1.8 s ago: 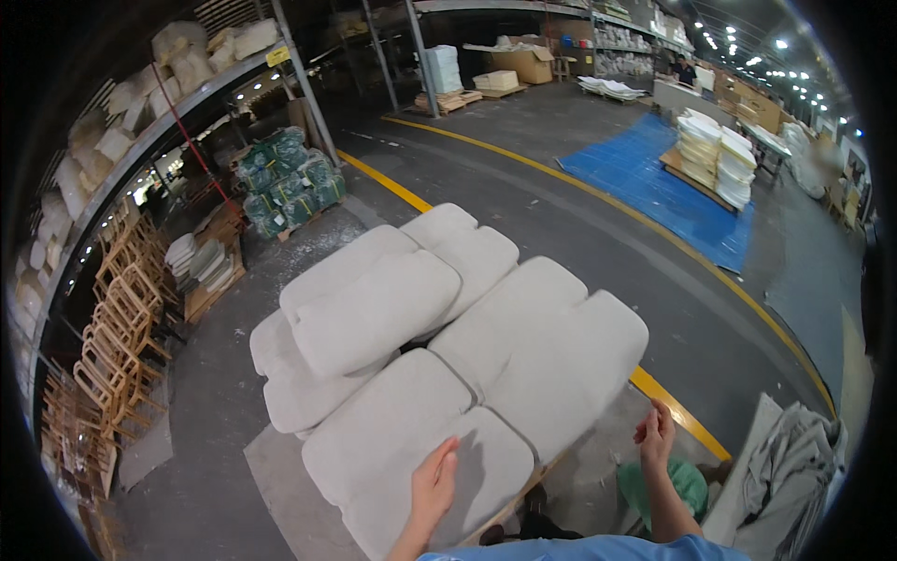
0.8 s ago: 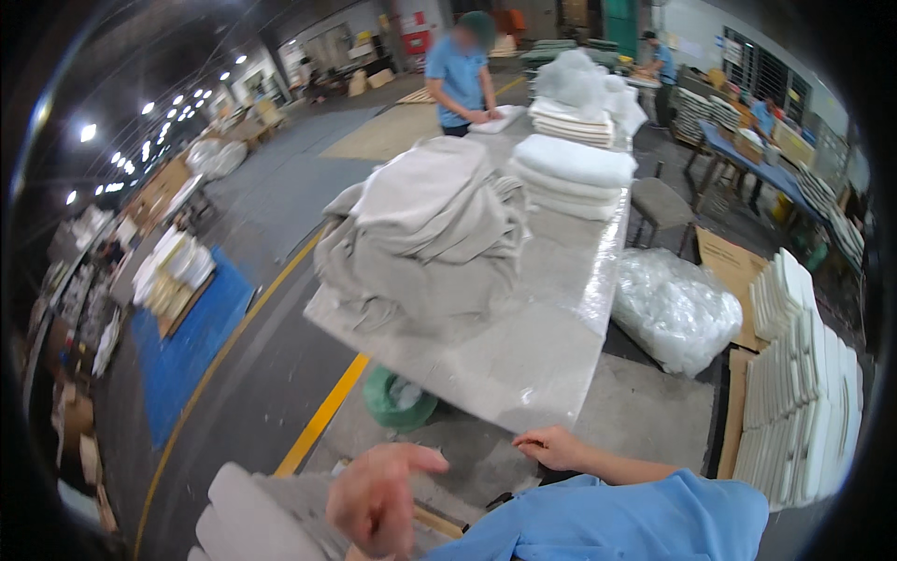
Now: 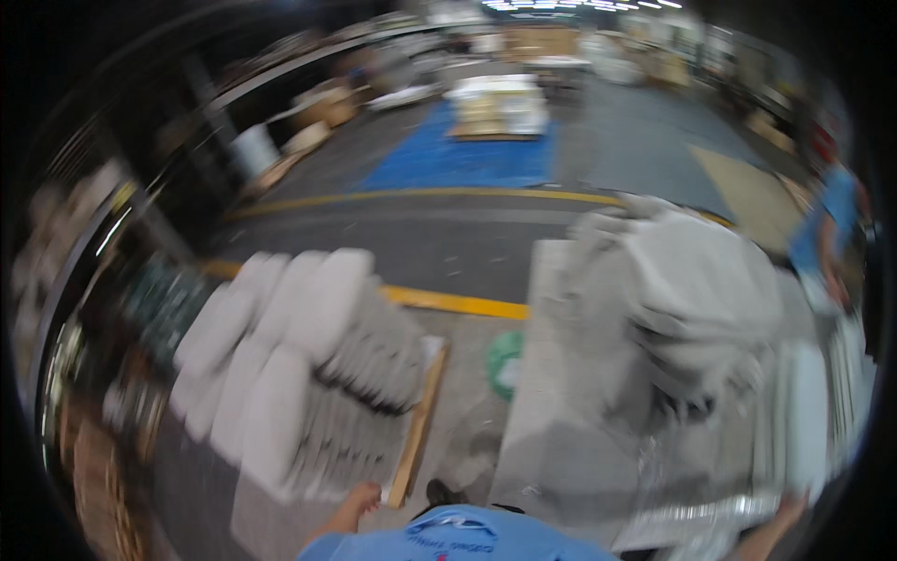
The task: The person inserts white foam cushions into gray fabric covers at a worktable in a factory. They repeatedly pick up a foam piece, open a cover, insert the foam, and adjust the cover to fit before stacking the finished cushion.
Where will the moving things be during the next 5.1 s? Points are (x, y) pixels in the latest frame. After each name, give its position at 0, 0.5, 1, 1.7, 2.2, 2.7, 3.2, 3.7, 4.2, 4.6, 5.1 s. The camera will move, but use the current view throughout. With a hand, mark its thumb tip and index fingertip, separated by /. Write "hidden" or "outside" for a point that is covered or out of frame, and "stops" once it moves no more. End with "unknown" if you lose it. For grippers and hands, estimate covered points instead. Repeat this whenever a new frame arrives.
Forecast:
white foam pad: (805, 421) hidden hidden (533, 471) (568, 469) (570, 494) (599, 517) (588, 511) (558, 498) (554, 501) (551, 507)
gray fabric cover: (701, 269) (701, 269) (701, 269) (701, 269) (701, 269) (701, 269) (701, 269) (701, 269) (701, 269) (710, 285) (733, 355)
left hand: (388, 488)/(391, 494) (424, 486)/(421, 491) (415, 487)/(418, 483) (502, 448)/(515, 421) (501, 446)/(514, 424) (493, 439)/(508, 413) (532, 480)/(550, 454) (524, 464)/(541, 451) (518, 469)/(534, 460) (521, 472)/(538, 464) (502, 493)/(532, 469)

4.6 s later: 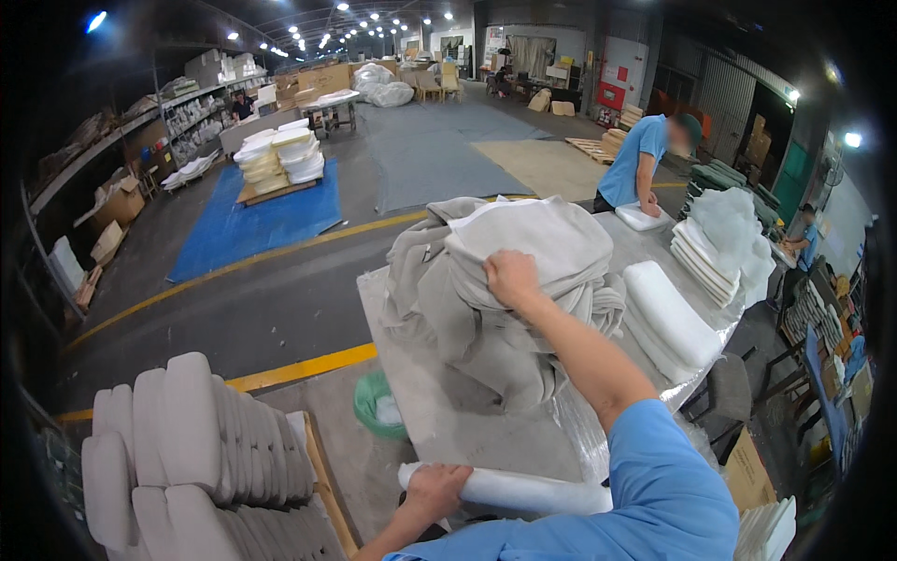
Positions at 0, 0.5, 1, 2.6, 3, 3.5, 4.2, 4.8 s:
gray fabric cover: (533, 245) (586, 288) (585, 366) (523, 382) (515, 400) (489, 418) (480, 430) (520, 448)
left hand: (460, 488)/(469, 472) (460, 514)/(467, 479) (503, 425)/(511, 376) (472, 423)/(469, 385) (486, 440)/(490, 427) (464, 442)/(475, 429) (448, 467)/(462, 453) (472, 481)/(491, 464)
right hand: (485, 268)/(495, 261) (642, 338)/(637, 326) (621, 456)/(619, 445) (536, 417)/(537, 394) (488, 449)/(486, 431) (558, 391)/(559, 368) (535, 415)/(528, 413) (595, 405)/(589, 400)

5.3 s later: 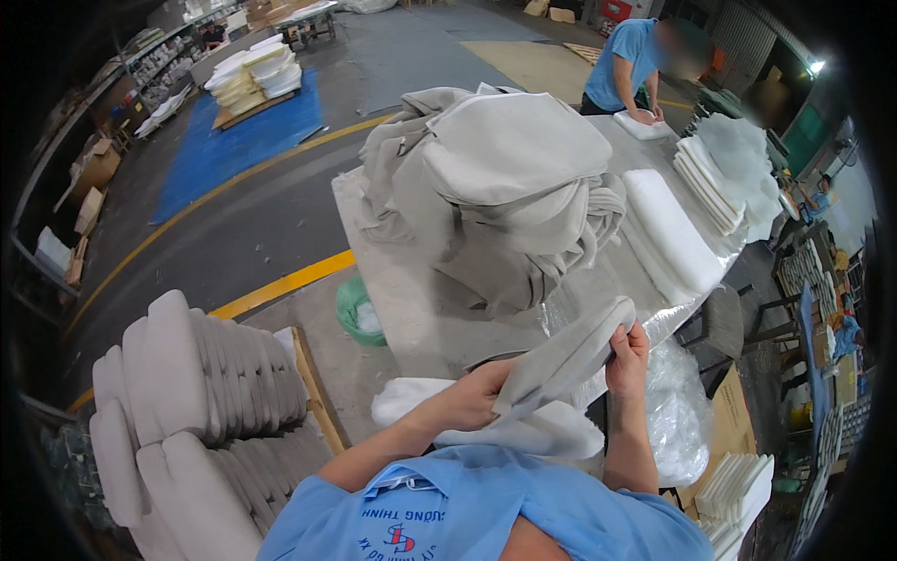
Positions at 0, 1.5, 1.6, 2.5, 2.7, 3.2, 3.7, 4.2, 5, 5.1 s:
gray fabric cover: (561, 365) (571, 375) (568, 382) (493, 394) (487, 397) (485, 395) (466, 419) (466, 367) (440, 415) (440, 415)
left hand: (534, 404)/(555, 371) (450, 389)/(466, 392) (453, 388)/(465, 393) (396, 426)/(401, 422) (386, 414)/(391, 410) (402, 385)/(404, 378) (385, 416)/(389, 403) (383, 393)/(388, 382) (360, 367)/(369, 357) (388, 343)/(398, 333)
right hand: (618, 326)/(610, 311) (460, 352)/(457, 371) (455, 362)/(454, 380) (398, 416)/(394, 412) (389, 399)/(387, 398) (409, 369)/(404, 366) (591, 400)/(571, 381) (603, 376)/(604, 368) (618, 437)/(610, 434) (583, 442)/(568, 444)

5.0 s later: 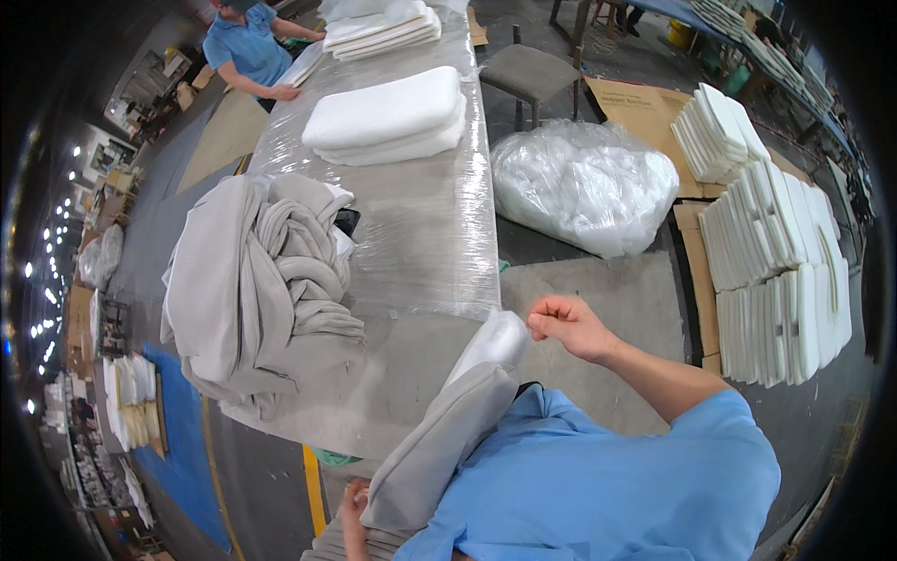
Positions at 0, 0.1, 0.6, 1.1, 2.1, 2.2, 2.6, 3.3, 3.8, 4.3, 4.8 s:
gray fabric cover: (437, 446) (437, 446) (468, 443) (459, 456) (432, 460) (435, 458) (439, 458) (431, 465) (428, 459) stops
left hand: (363, 490)/(360, 477) (344, 468)/(341, 454) (485, 458)/(510, 423) (460, 401)/(486, 376) (465, 389)/(464, 385) (475, 380)/(473, 387) (486, 423)/(482, 415) (493, 404)/(486, 406) (490, 400)/(489, 400) (494, 386)/(491, 385) (509, 402)/(508, 407)
right hand: (530, 323)/(523, 326) (521, 349)/(518, 360) (517, 373)/(486, 404) (507, 423)/(484, 405) (485, 419)/(490, 396) (486, 417)/(495, 396) (516, 381)/(502, 381) (504, 396)/(506, 384) (502, 418)/(490, 406) (505, 404)/(499, 405) (512, 402)/(503, 408)

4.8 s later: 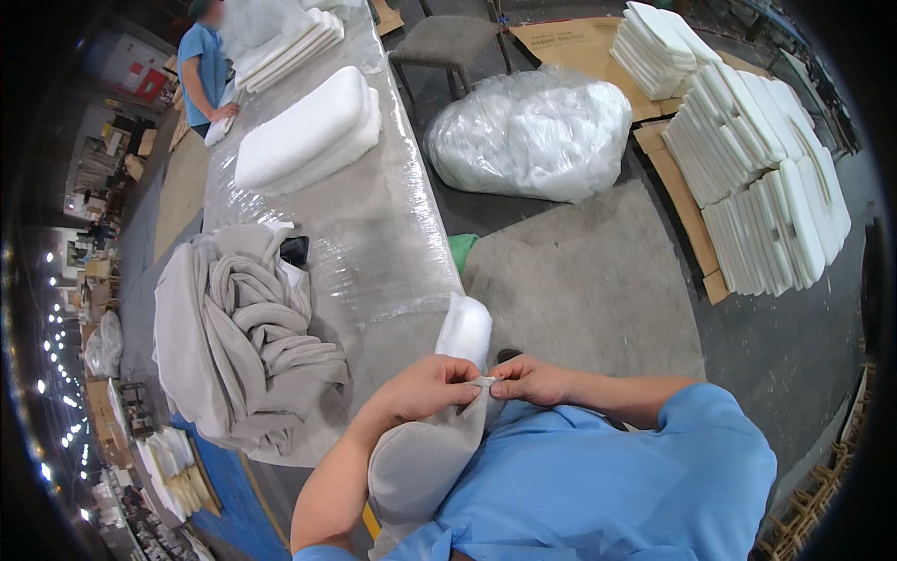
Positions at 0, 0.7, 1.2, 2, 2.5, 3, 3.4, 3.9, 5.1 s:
gray fabric cover: (426, 456) (415, 444) (420, 424) (417, 392) (407, 400) (411, 421) (404, 426) (403, 422) (430, 385)
left hand: (481, 393)/(483, 397) (474, 386)/(459, 393) (464, 342)/(458, 335) (458, 302)/(457, 310) (455, 332)/(461, 315) (468, 366)/(451, 365) (461, 354)/(451, 355) (459, 366)/(442, 371) (470, 301)/(466, 322)
right hand: (490, 388)/(484, 396) (484, 387)/(491, 385) (470, 351)/(469, 352) (467, 319)/(473, 330) (474, 346)/(484, 342) (478, 362)/(481, 360) (463, 382)/(461, 373) (472, 368)/(479, 365) (476, 317)/(472, 328)

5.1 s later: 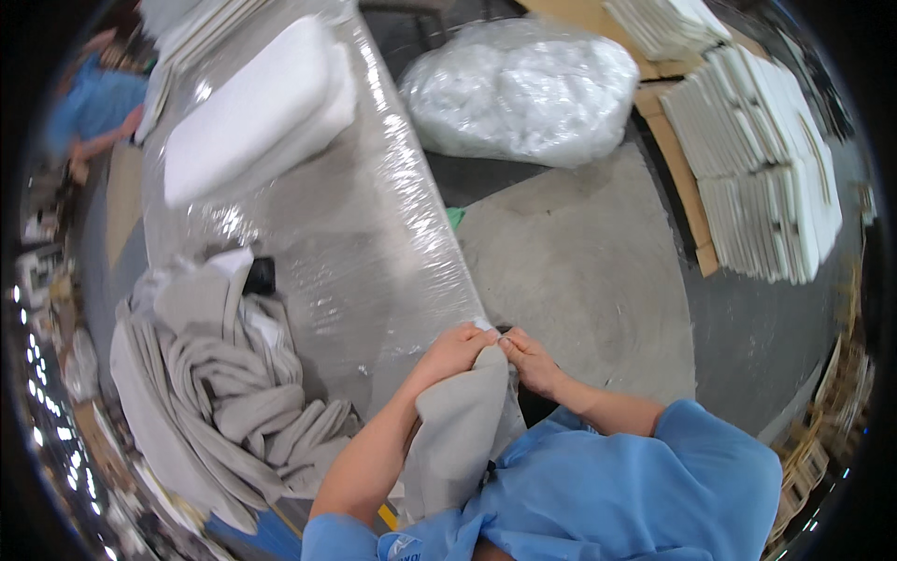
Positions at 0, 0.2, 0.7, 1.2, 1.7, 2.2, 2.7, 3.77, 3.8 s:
white foam pad: (481, 325) hidden hidden hidden hidden (218, 498) (424, 357) hidden hidden
gray fabric cover: (457, 428) (474, 433) (487, 443) (493, 429) (450, 468) (325, 498) (459, 454) (500, 444) (500, 443)
left hand: (498, 334)/(489, 351) (506, 327)/(498, 344) (456, 415)/(454, 419) (444, 439)/(439, 433) (482, 480)/(475, 466) (316, 516)/(295, 492) (424, 442)/(430, 426) (458, 408)/(452, 413) (459, 408)/(453, 413)
right hand: (498, 341)/(490, 349) (508, 337)/(497, 343) (516, 348)/(501, 341) (521, 313)/(504, 299) (486, 451)/(435, 469) (443, 553)/(401, 525) (520, 506)/(494, 465) (473, 381)/(478, 370) (470, 379)/(474, 368)

